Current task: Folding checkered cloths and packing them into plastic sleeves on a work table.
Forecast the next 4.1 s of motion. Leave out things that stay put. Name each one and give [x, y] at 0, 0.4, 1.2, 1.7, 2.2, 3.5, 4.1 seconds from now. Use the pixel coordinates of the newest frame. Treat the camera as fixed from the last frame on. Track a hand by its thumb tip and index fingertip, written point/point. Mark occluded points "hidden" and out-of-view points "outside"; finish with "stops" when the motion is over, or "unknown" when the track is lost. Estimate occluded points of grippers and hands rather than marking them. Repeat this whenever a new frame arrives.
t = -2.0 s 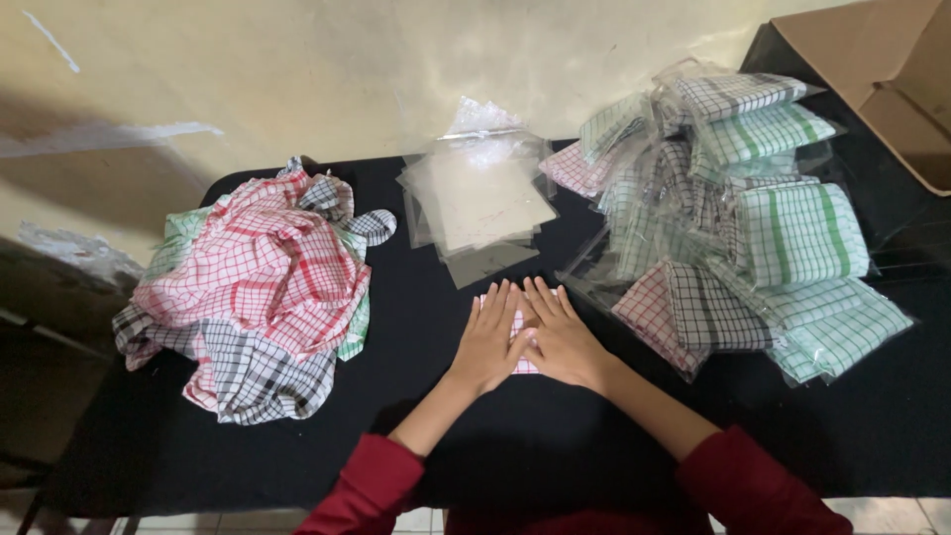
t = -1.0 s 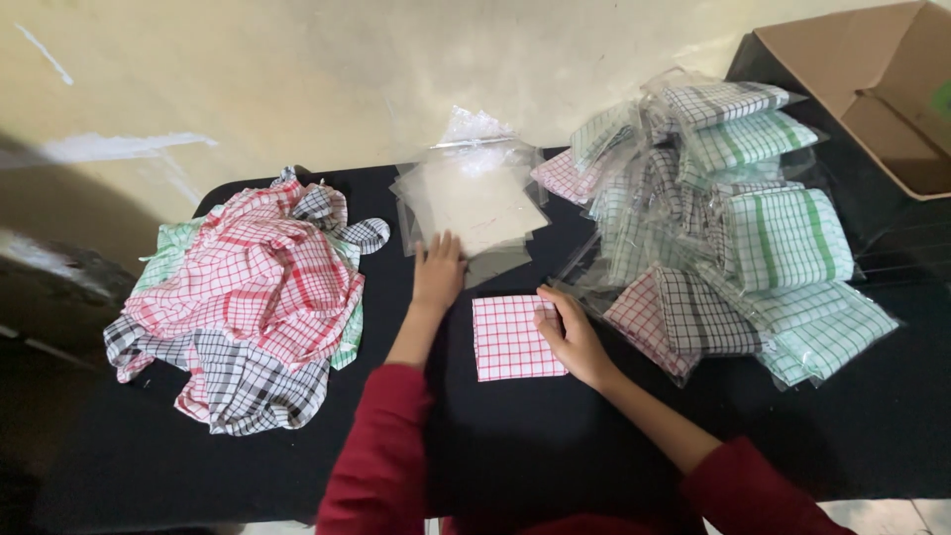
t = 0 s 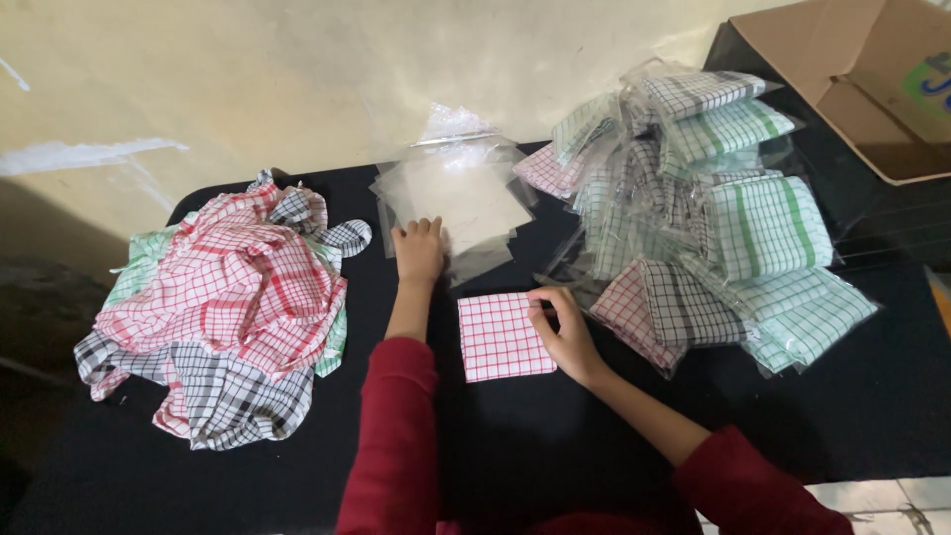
small folded pink checkered cloth: [505, 336] [505, 336] [505, 336] [505, 336] [505, 336] [548, 233] [500, 211]
clear plastic sleeve: [453, 201] [460, 199] [521, 295] [515, 292] [512, 329] [504, 351] [504, 338]
left hand: [437, 235]/[439, 220] [450, 229]/[447, 225] [488, 306]/[464, 262] [506, 315]/[490, 256] [470, 301]/[514, 278] [477, 313]/[506, 305] [476, 323]/[504, 295]
right hand: [531, 308]/[528, 296] [541, 299]/[538, 286] [512, 319]/[511, 302] [484, 289]/[477, 286] [579, 211]/[578, 196] [538, 234]/[537, 203] [521, 208]/[517, 178]

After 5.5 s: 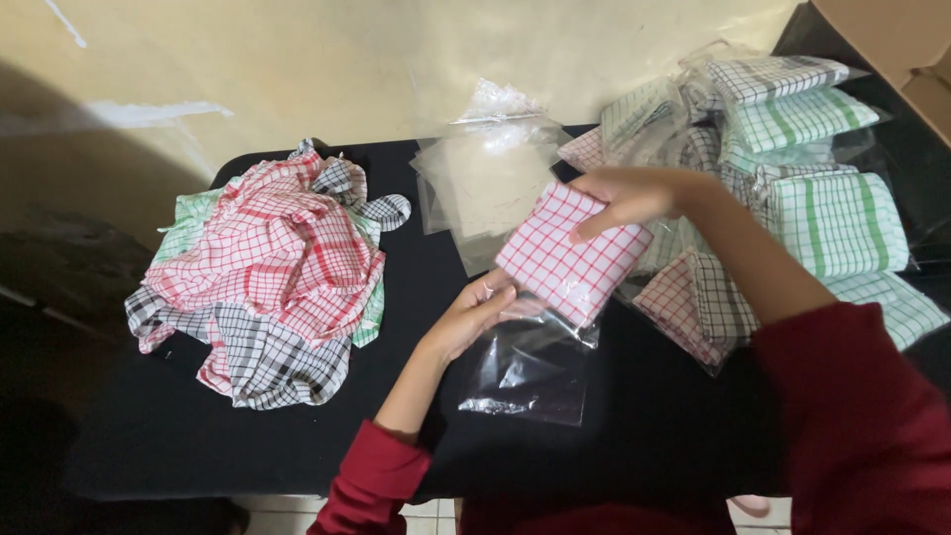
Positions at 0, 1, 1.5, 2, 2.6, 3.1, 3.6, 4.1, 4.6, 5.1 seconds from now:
small folded pink checkered cloth: [574, 253] [545, 282] [537, 310] [523, 307] [533, 273] [543, 308] [552, 324] [546, 325] [549, 324] [555, 324]
clear plastic sleeve: [535, 342] [541, 322] [538, 315] [520, 292] [530, 263] [539, 292] [550, 308] [546, 306] [550, 306] [555, 306]
left hand: [515, 290]/[532, 266] [516, 289]/[523, 265] [514, 279]/[520, 245] [488, 275]/[500, 227] [490, 300]/[478, 228] [497, 272]/[497, 269] [530, 287]/[516, 257] [545, 317]/[526, 282] [547, 309]/[527, 284] [489, 268]/[492, 272]
right hand: [568, 251]/[560, 231] [537, 255]/[525, 231] [526, 288]/[521, 280] [555, 220]/[558, 183] [570, 234]/[569, 223] [573, 247]/[573, 233] [579, 287]/[580, 252] [548, 328]/[558, 283] [557, 326]/[558, 284] [603, 279]/[598, 266]

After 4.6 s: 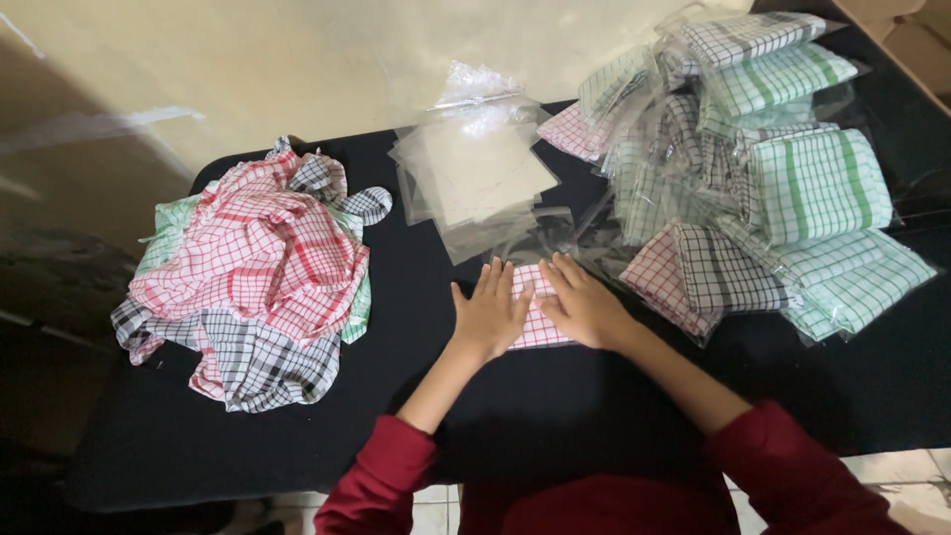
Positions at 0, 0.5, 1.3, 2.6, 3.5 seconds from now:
small folded pink checkered cloth: [535, 306] [541, 306] [677, 228] [782, 156] [782, 156]
clear plastic sleeve: [535, 288] [540, 288] [689, 228] [788, 153] [788, 153]
red-bordered white checkered cloth: [250, 251] [250, 251] [250, 251] [250, 251] [282, 253]
left hand: [531, 292]/[511, 268] [470, 255]/[474, 258] [492, 271]/[490, 245] [470, 268]/[471, 256] [388, 243]/[387, 242]
right hand: [544, 308]/[543, 265] [585, 257]/[580, 244] [732, 208]/[770, 165] [562, 311]/[556, 298] [552, 317]/[544, 300]

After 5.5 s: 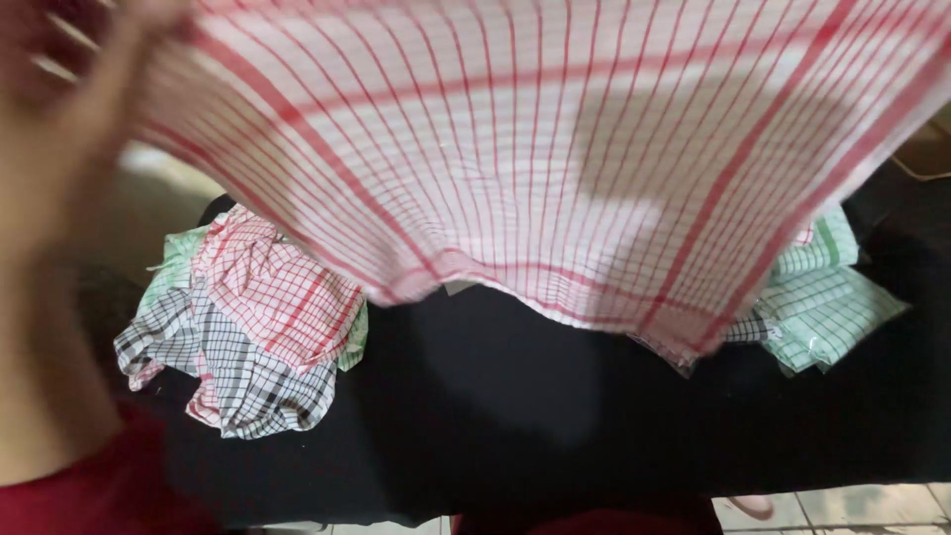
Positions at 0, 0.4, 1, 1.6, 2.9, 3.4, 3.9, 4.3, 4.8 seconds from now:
red-bordered white checkered cloth: [520, 156] [506, 218] [413, 81] [463, 265] [471, 349] [475, 352] [475, 350] [473, 349] [480, 351]
left hand: [189, 17]/[156, 4] [274, 140]/[267, 132] [79, 41]/[81, 38] [314, 400]/[320, 384] [358, 469]/[350, 461] [439, 389]/[417, 345] [376, 378]/[359, 356] [478, 329]/[462, 298] [413, 312]/[389, 294]
right hand: [888, 61]/[896, 60] [675, 76]/[702, 95] unknown

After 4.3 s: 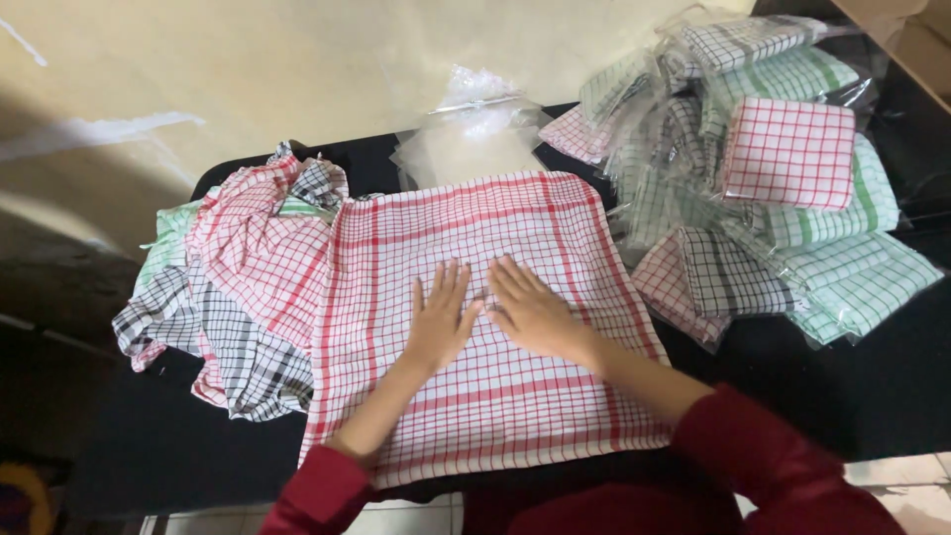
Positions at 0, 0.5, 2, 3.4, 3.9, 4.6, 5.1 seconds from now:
red-bordered white checkered cloth: [478, 321] [486, 323] [486, 321] [491, 352] [491, 355] [495, 355] [499, 359]
left hand: [484, 300]/[466, 269] [416, 284]/[391, 266] [358, 225]/[342, 217] [311, 440]/[319, 424] [315, 459]/[325, 437] [406, 399]/[404, 376] [497, 382]/[470, 332]
right hand: [491, 316]/[488, 275] [541, 272]/[551, 233] [575, 179]/[568, 163] [669, 371]/[655, 367] [674, 398]/[667, 395] [630, 378]/[618, 367] [555, 387]/[548, 332]

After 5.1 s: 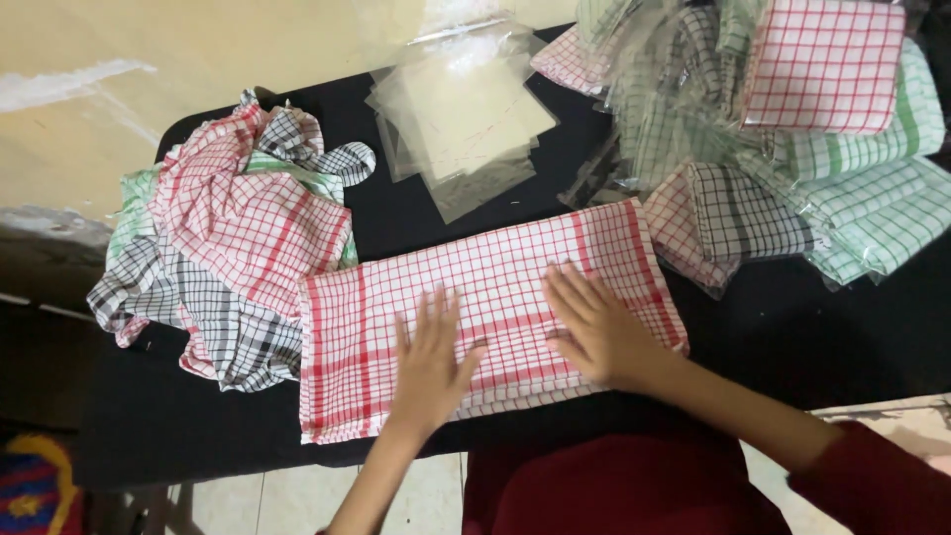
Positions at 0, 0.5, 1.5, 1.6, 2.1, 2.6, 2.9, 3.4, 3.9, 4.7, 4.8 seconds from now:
red-bordered white checkered cloth: [489, 320] [486, 316] [478, 324] [479, 327] [484, 328] [481, 328] [477, 339] [486, 360] [489, 364] stops
left hand: [486, 345]/[456, 292] [374, 356]/[337, 320] [423, 296]/[400, 260] [410, 298]/[388, 264] [365, 299]/[349, 267] [332, 280]/[318, 274] [286, 324]/[280, 311] [300, 430]/[301, 417] [303, 449]/[305, 438] [523, 353]/[494, 298] [517, 356]/[489, 300]
right hand: [550, 344]/[540, 288] [596, 320]/[595, 266] [533, 287]/[530, 235] [545, 279]/[545, 230] [576, 252]/[569, 219] [599, 214]/[598, 201] [639, 244]/[639, 233] [701, 356]/[665, 343] [722, 378]/[675, 361] [532, 361]/[518, 308] [536, 360]/[524, 306]

